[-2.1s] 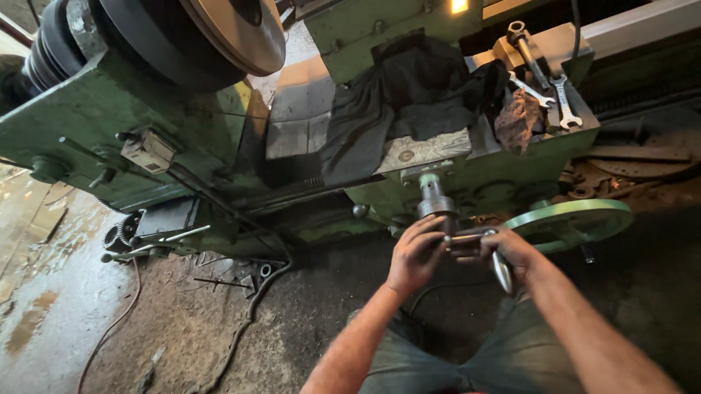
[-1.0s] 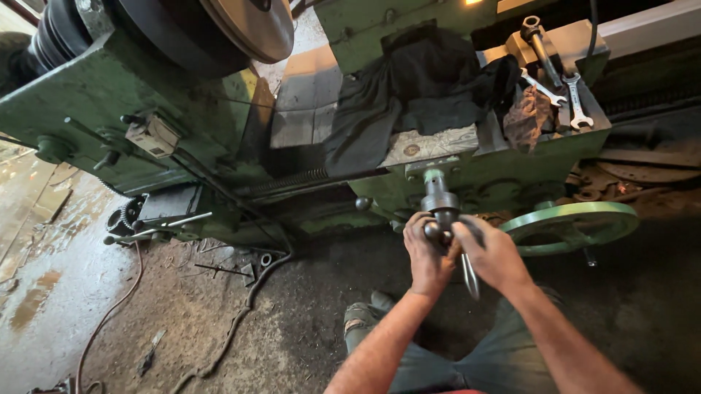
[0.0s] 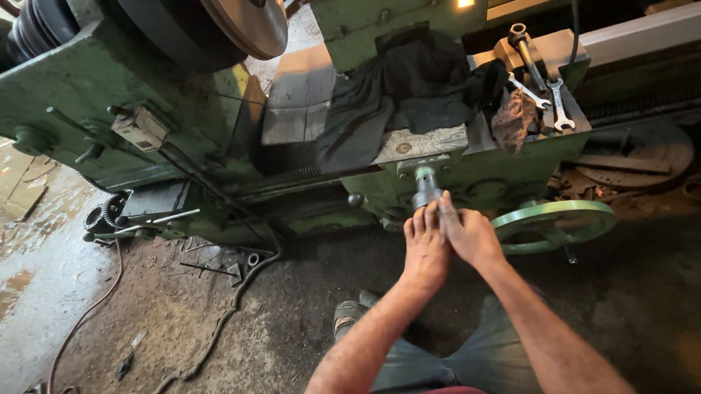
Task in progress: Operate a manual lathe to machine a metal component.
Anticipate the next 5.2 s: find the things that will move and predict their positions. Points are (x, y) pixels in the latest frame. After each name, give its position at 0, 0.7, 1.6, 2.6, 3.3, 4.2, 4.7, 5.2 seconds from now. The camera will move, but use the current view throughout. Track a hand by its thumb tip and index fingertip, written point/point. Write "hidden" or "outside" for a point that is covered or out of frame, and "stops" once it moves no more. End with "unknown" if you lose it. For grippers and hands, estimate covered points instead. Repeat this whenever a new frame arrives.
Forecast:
steel ball crank handle: (439, 229) (444, 231) (442, 237) (441, 239) (433, 243) (443, 238) (447, 233) (462, 221)
left hand: (445, 236)/(442, 199) (444, 246)/(452, 206) (411, 249)/(416, 231) (423, 251)/(416, 224) (435, 253)/(424, 220) (440, 242)/(421, 223) (441, 257)/(432, 221) (432, 255)/(431, 222)
right hand: (444, 201)/(450, 229) (471, 209)/(451, 220) (468, 219)/(448, 229) (461, 228)/(441, 231) (455, 232)/(447, 237) unknown

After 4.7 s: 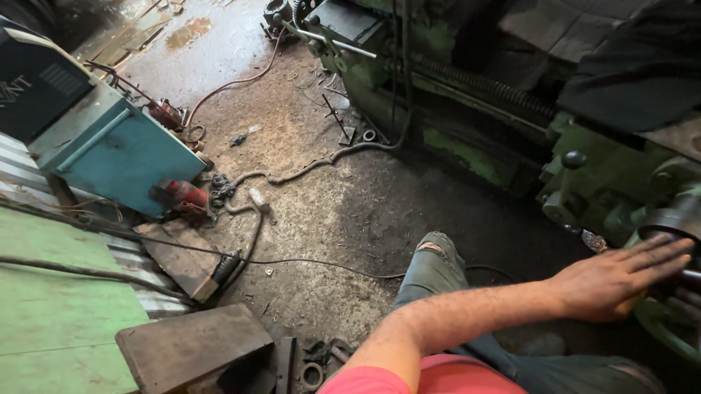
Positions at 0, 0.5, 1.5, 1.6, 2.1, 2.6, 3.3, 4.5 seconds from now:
steel ball crank handle: (686, 280) (700, 279) (643, 262) (639, 261) (629, 260) (631, 248) (632, 254) (648, 244)
left hand: (636, 291)/(686, 253) (626, 280)/(697, 257) (637, 258)/(629, 234) (638, 259)/(624, 232) (650, 257)/(619, 240) (666, 247)/(633, 229) (672, 263)/(640, 223) (630, 259)/(635, 225)

